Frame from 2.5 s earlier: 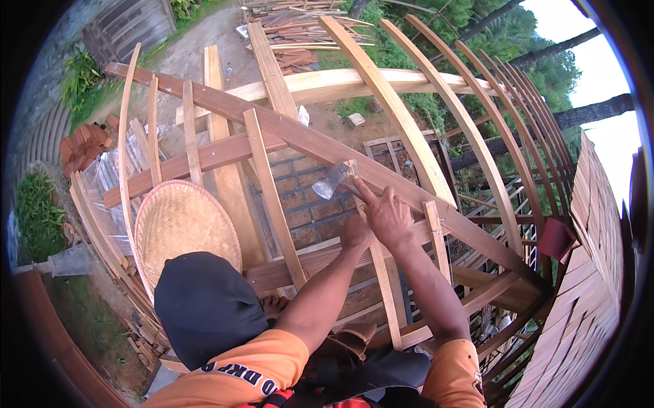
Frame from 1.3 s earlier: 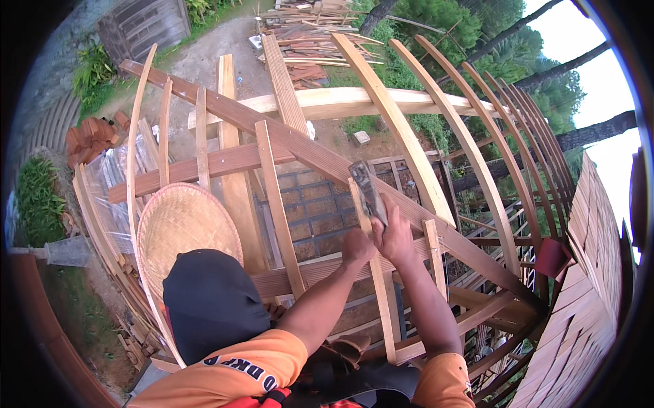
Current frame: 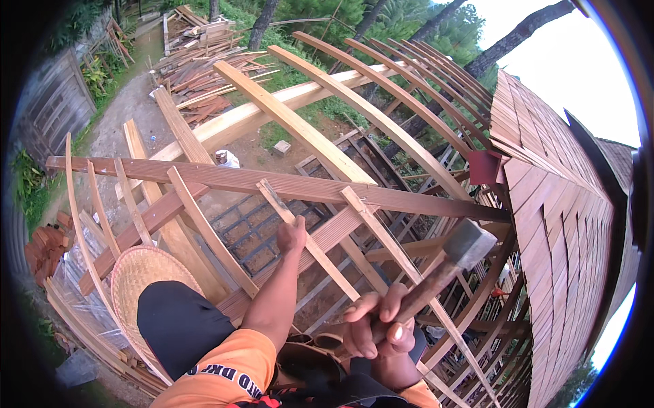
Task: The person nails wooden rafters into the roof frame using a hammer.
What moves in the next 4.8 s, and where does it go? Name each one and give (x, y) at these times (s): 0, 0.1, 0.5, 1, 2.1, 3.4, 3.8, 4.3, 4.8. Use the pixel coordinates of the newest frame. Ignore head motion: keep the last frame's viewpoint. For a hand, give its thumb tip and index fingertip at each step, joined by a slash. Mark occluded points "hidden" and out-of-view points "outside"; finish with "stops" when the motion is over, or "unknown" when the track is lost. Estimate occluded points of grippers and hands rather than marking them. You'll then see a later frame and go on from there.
hatchet-style hammer with wooden handle: (434, 283) (496, 324) outside (501, 359) (498, 356) (358, 290) (361, 290) (361, 285) (323, 254)
left hand: (299, 215)/(294, 227) (296, 212)/(290, 225) (290, 204)/(279, 209) (311, 394)/(304, 392) (290, 395)/(288, 391) (286, 235)/(285, 234) (293, 235)/(290, 234) (305, 242)/(302, 242) (311, 244)/(307, 244)
right hand: (399, 328)/(384, 315) (444, 370)/(431, 365) outside (535, 357)/(531, 359) (523, 356)/(525, 352) (349, 305)/(353, 302) (351, 305)/(356, 301) (351, 300)/(356, 294) (326, 278)/(335, 263)

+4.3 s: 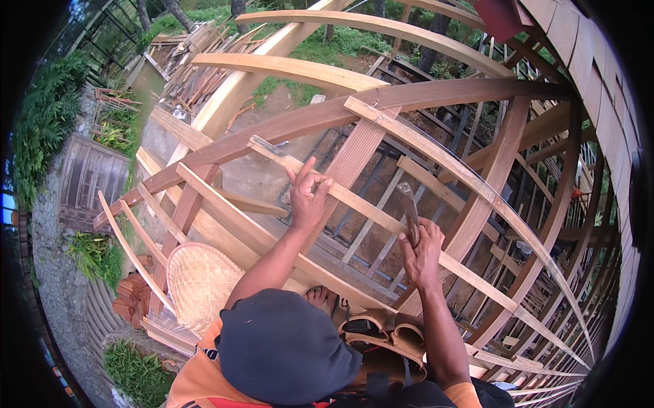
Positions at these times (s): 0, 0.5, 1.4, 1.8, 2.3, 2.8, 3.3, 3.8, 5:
hatchet-style hammer with wooden handle: (411, 213) (343, 188) (412, 212) (405, 224) (382, 192) (361, 149) (343, 159) (343, 168) (486, 90)
left hand: (330, 180)/(327, 182) (337, 181)/(333, 182) (301, 178)/(290, 175) (279, 165)/(282, 174) (305, 159)/(329, 180) (315, 158)/(332, 181) (316, 160)/(328, 173) stops
right hand: (402, 235)/(409, 227) (355, 216)/(361, 194) (397, 235)/(407, 229) (393, 244)/(402, 229) (383, 220)/(389, 200) (351, 194)/(366, 163) (351, 198)/(360, 178) (350, 205)/(364, 188) (377, 182)/(409, 76)

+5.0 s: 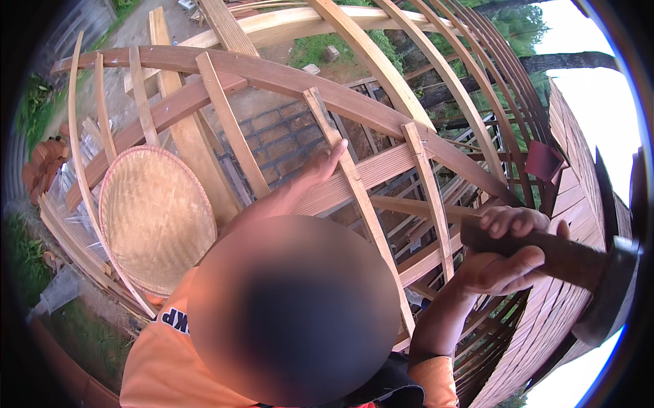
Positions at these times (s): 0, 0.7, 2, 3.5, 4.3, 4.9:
hatchet-style hammer with wooden handle: (567, 263) (529, 270) (432, 170) (379, 200) (493, 226) (399, 272)
left hand: (347, 142)/(338, 154) (348, 144)/(340, 156) (346, 140)/(337, 154) (345, 142)/(329, 141) (345, 146)/(320, 143) (325, 146)/(332, 158)
right hand: (524, 261)/(538, 213) (469, 256)/(491, 224) (415, 216)/(426, 206) (370, 227)/(377, 228) (433, 240)/(434, 234) (408, 295)/(414, 288)

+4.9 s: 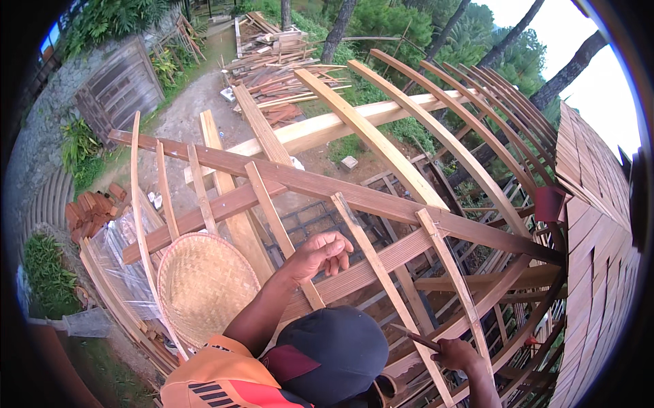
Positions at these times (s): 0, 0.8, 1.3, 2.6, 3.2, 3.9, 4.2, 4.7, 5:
hatchet-style hammer with wooden handle: (421, 340) (431, 366) (441, 376) (433, 358) stops
left hand: (339, 242)/(347, 250) outside outside (348, 393)/(342, 389) (346, 393)/(341, 389) (330, 391)/(326, 388) (329, 392)/(325, 389) (323, 393)/(319, 390) (322, 392)/(319, 390)
right hand: (430, 358)/(437, 352) (439, 384)/(443, 378) (449, 393)/(447, 392) (428, 379)/(432, 370) (429, 378)/(431, 370) (431, 380)/(435, 373) stops

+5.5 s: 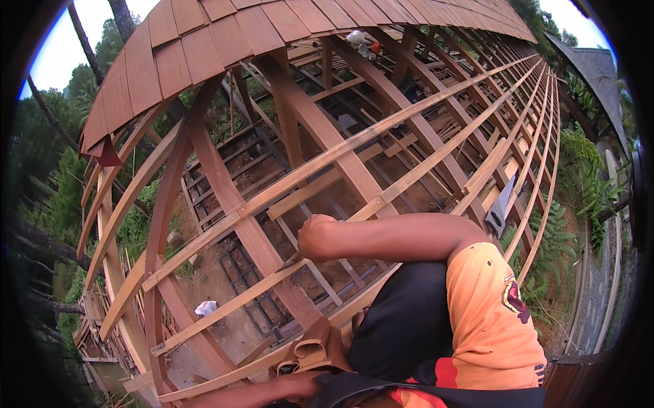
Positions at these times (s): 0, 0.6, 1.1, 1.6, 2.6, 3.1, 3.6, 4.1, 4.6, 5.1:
hatchet-style hammer with wooden handle: (293, 259) (308, 252) (329, 252) (304, 264) (313, 266) (326, 257) (319, 254) (335, 245) (318, 240) (312, 238)
small metal nail: hidden (264, 281) (272, 271) (275, 275) stops
left hand: (323, 393)/(330, 386) (263, 280)/(266, 277) (276, 273)/(275, 272) (282, 275)/(279, 276) (282, 277)/(281, 275) (275, 288)/(286, 299) (261, 284)/(287, 274) (255, 283)/(271, 275) (262, 280)/(285, 275) (256, 283)/(288, 272)
right hand: (325, 254)/(319, 249) (336, 242)/(332, 239) (348, 268)/(351, 260) (324, 282)/(318, 266) (328, 287)/(322, 271) (336, 282)/(328, 264) (329, 282)/(321, 260) (319, 292)/(312, 267) stops

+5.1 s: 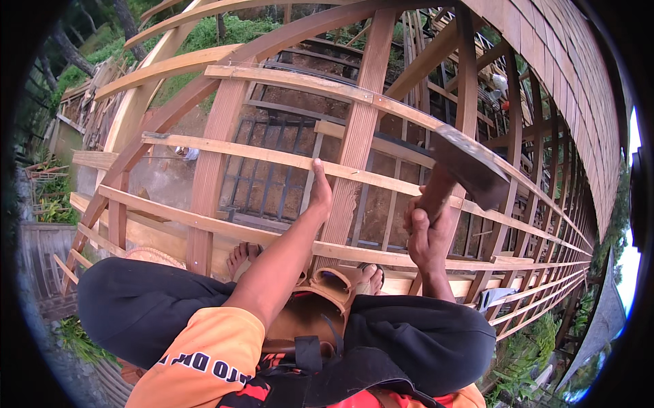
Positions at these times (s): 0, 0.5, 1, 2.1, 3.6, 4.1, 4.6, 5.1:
hatchet-style hammer with wooden handle: (452, 177) (435, 166) (420, 160) (506, 174) (410, 162) (413, 152) (378, 169) (385, 170)
left hand: (310, 161)/(335, 178) (312, 160)/(329, 175) (314, 162)/(328, 172) (310, 161)/(324, 178) (293, 154)/(305, 165) (267, 153)/(293, 154) (267, 153)/(296, 153) (269, 152)/(298, 152)
right hand: (413, 215)/(421, 198) (410, 209)/(417, 196) (405, 203)/(412, 193) (456, 207)/(452, 186) (407, 184)/(409, 179) (403, 185)/(403, 174) (405, 191)/(402, 177) (401, 205)/(405, 189)

